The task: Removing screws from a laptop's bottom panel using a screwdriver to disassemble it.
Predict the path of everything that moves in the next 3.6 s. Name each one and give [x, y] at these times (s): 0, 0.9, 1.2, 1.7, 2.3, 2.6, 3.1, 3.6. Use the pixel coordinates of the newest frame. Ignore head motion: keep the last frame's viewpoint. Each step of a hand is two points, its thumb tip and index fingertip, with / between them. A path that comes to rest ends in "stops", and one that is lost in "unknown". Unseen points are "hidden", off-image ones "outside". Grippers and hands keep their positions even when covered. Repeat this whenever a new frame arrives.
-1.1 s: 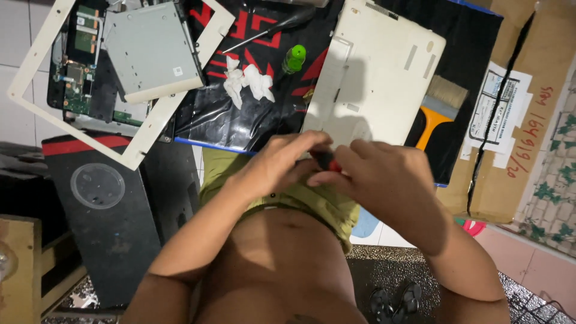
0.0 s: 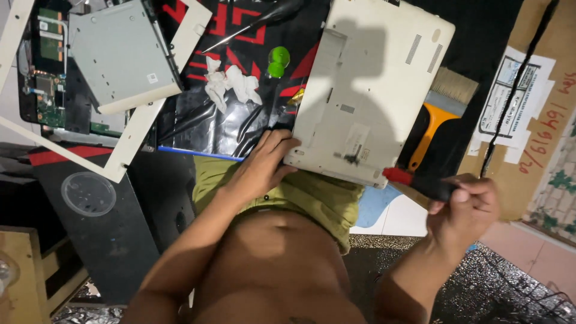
red and black screwdriver: [409, 179] [387, 173] [376, 178] [345, 167] [324, 165] [306, 165] [302, 172] [310, 171]
left hand: [296, 166]/[298, 143] [297, 162]/[302, 138] [294, 153]/[297, 140] [295, 153]/[296, 140] [293, 152]/[295, 140] [294, 151]/[295, 140] [294, 156]/[296, 142] [293, 158]/[295, 145]
right hand: [461, 192]/[459, 193] [434, 185]/[428, 176] [433, 185]/[411, 167] [365, 190]/[368, 164] [333, 183]/[342, 160] [304, 187]/[308, 164] [321, 196]/[301, 184] [325, 187]/[314, 177]

